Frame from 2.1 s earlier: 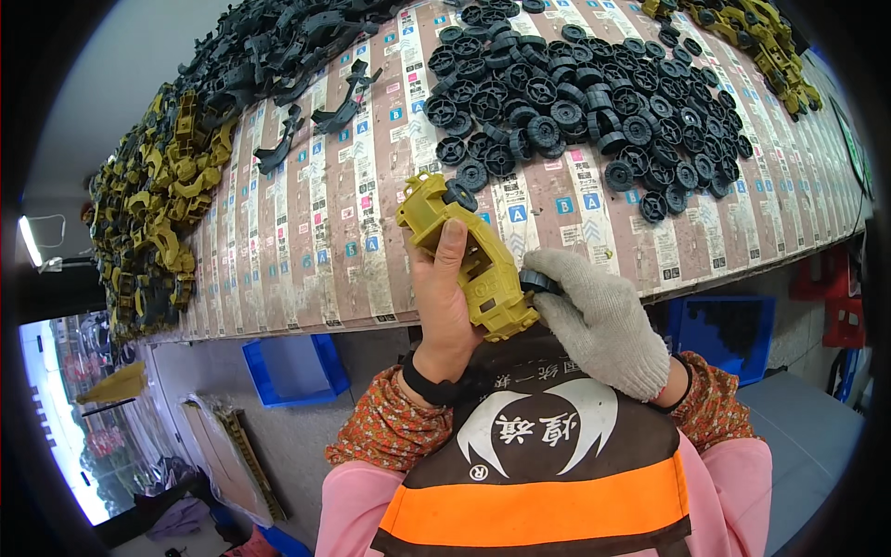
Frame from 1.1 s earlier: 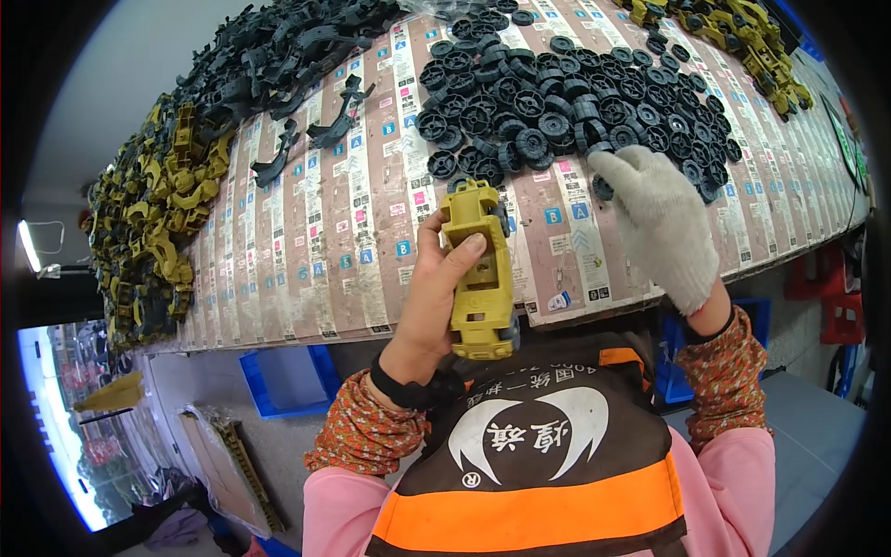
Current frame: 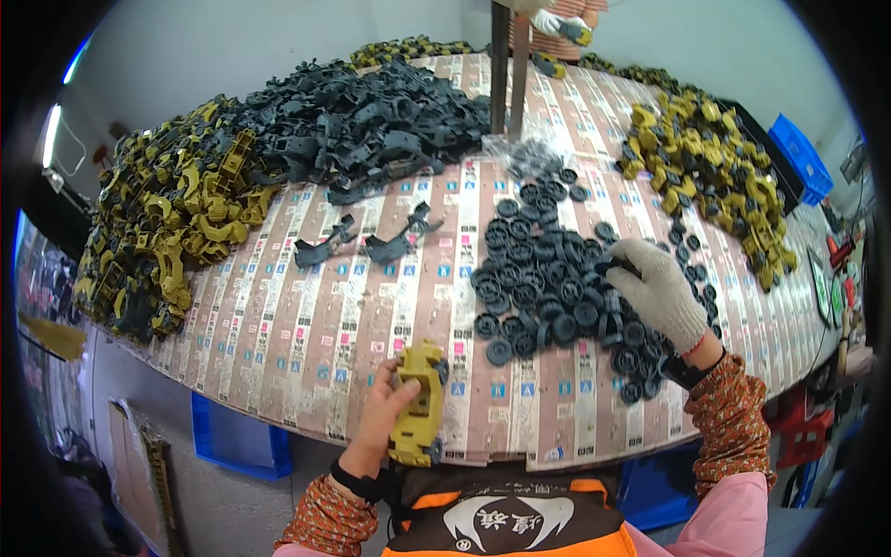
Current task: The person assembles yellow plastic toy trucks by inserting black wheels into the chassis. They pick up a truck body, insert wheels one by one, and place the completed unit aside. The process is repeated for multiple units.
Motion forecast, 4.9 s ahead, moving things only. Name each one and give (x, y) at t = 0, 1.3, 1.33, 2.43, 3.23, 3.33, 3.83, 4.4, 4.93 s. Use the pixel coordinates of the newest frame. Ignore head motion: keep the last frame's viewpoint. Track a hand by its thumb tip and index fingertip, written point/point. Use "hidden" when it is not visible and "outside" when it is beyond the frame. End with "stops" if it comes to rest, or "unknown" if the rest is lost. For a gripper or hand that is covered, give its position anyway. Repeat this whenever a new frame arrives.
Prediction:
yellow toy truck chassis: (418, 404) (440, 418) (440, 418) (519, 405) (512, 389) (513, 387) (533, 396) (501, 417) (500, 448)
black toy wheel: hidden hidden hidden hidden hidden hidden (633, 337) (550, 410) (552, 394)
left hand: (416, 383)/(408, 359) (443, 413)/(423, 379) (443, 412)/(424, 378) (500, 425)/(525, 388) (492, 392)/(465, 350) (494, 394)/(463, 352) (493, 402)/(502, 359) (489, 389)/(495, 361) (523, 426)/(501, 383)
right hand: (617, 272)/(616, 256) (557, 146)/(554, 140) (560, 147)/(555, 141) (657, 334)/(646, 311) (658, 325)/(648, 311) (661, 326)/(652, 313) (641, 343)/(637, 331) (551, 422)/(548, 400) (555, 405)/(553, 382)

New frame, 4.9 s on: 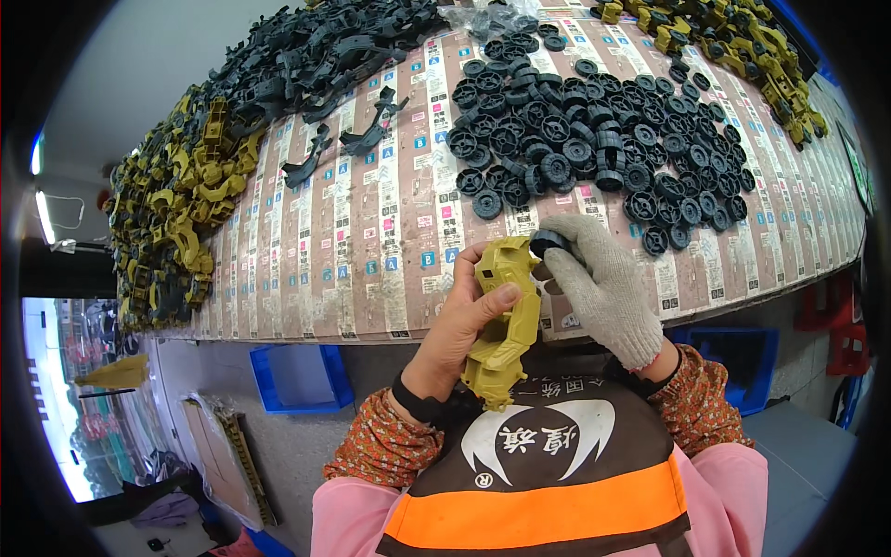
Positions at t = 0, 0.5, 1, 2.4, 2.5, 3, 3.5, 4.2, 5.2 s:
yellow toy truck chassis: (503, 317) (514, 311) (527, 316) (518, 290) (517, 291) (506, 289) (492, 280) (475, 272) hidden
black toy wheel: (550, 245) (547, 257) (556, 275) (539, 228) (538, 230) (515, 222) (489, 212) (472, 213) hidden
black toy wheel: hidden hidden hidden (666, 215) (665, 216) (639, 224) (554, 302) (549, 314) hidden
left hand: (518, 285)/(497, 244) (543, 296)/(493, 237) (545, 309)/(508, 243) (519, 252)/(499, 211) (518, 251)/(500, 212) (498, 252)/(489, 224) (489, 247)/(449, 211) (496, 268)/(386, 225) (267, 220)/(256, 213)
right hand: (556, 258)/(548, 230) (555, 271)/(547, 241) (564, 289)/(557, 252) (682, 213)/(676, 193) (680, 214)/(673, 194) (649, 235)/(647, 217) (558, 319)/(553, 286) (555, 330)/(538, 284) outside

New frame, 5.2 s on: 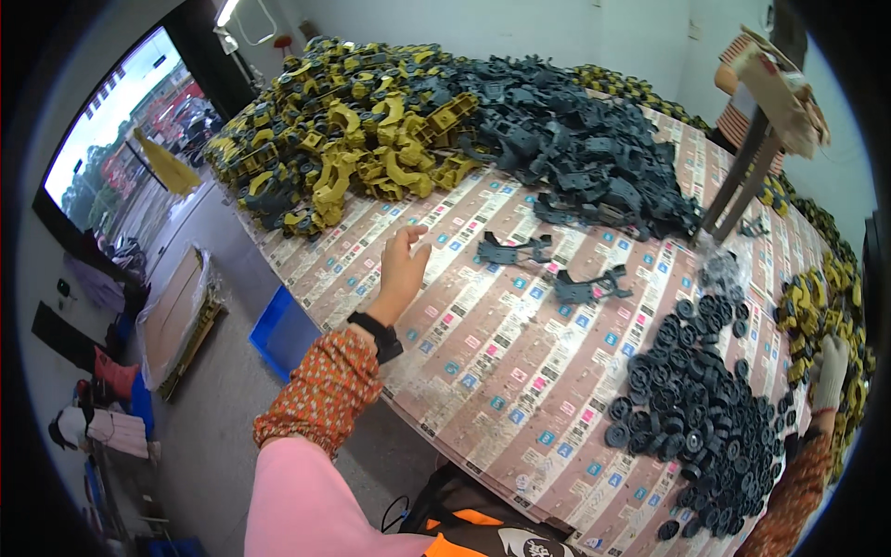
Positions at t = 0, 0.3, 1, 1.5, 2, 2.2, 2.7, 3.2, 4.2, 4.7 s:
yellow toy truck chassis: hidden hidden hidden (353, 157) (353, 157) (353, 157) (353, 157) (353, 157) (353, 157) (379, 145)
yellow toy truck chassis: hidden hidden (426, 223) (476, 299) (492, 380) stops
yellow toy truck with wheels: hidden (309, 223) (309, 223) (309, 223) (309, 223) (341, 221) (445, 224) (419, 278) (380, 275) (380, 275)
bunch of yellow truck chassis: hidden hidden (355, 146) (355, 146) (355, 146) (378, 146) (411, 156) (443, 196) (496, 259) (496, 259)
left hand: (429, 248)/(423, 231) (427, 201)/(404, 170) (424, 203)/(423, 179) (429, 249)/(441, 221) (366, 201)/(358, 189) (407, 227)/(406, 216) (439, 132)/(436, 128) (490, 219)/(484, 198) (496, 175)/(501, 174) (394, 176)/(373, 159)
right hand: (829, 337)/(827, 334) (729, 409)/(732, 379) (568, 330)/(557, 304) (531, 254)/(518, 233) (483, 172)/(477, 149) (448, 163)/(455, 127) (476, 212)/(477, 201) (496, 236)/(495, 230) (621, 352)/(614, 336) (658, 401)/(654, 387)

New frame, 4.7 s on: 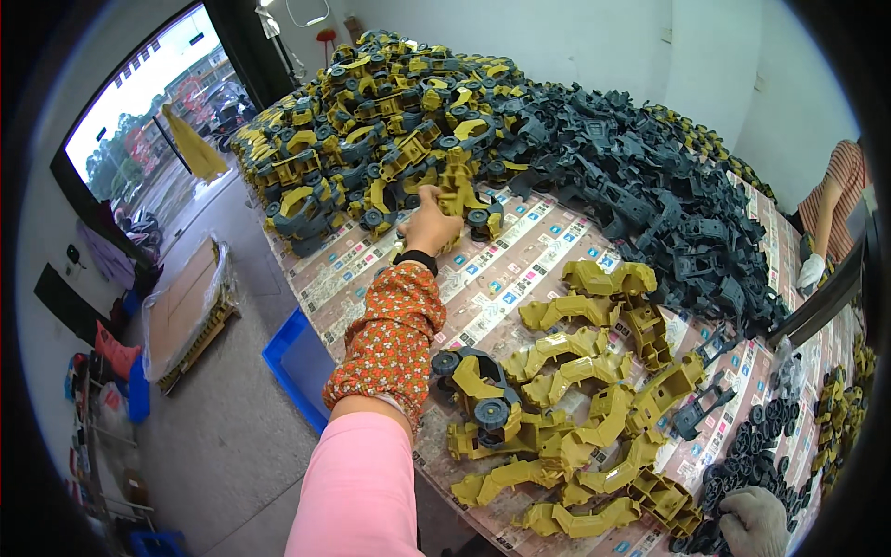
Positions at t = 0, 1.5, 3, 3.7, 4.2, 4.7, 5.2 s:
yellow toy truck chassis: (457, 184) outside outside outside outside outside outside
left hand: (458, 217)/(432, 191) (492, 485)/(560, 448) outside outside outside outside outside
right hand: (730, 517)/(729, 504) outside outside outside outside outside outside

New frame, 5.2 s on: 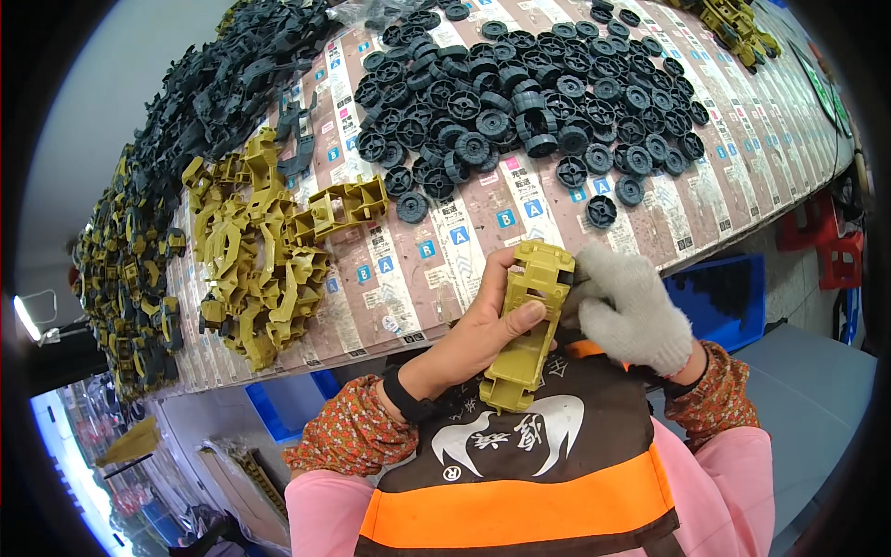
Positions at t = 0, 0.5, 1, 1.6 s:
yellow toy truck chassis: (528, 324) (482, 271) (464, 258) (458, 253)
black toy wheel: (569, 277) (490, 200) (457, 185) (451, 184)
black toy wheel: (601, 212) (599, 221) (529, 272) (526, 275)
left hand: (543, 305)/(534, 252) (485, 242)/(476, 218) (466, 232)/(453, 213) (467, 234)/(419, 202)
right hand: (588, 298)/(580, 282) (613, 218)/(614, 198) (538, 286)/(536, 258) (538, 286)/(533, 262)

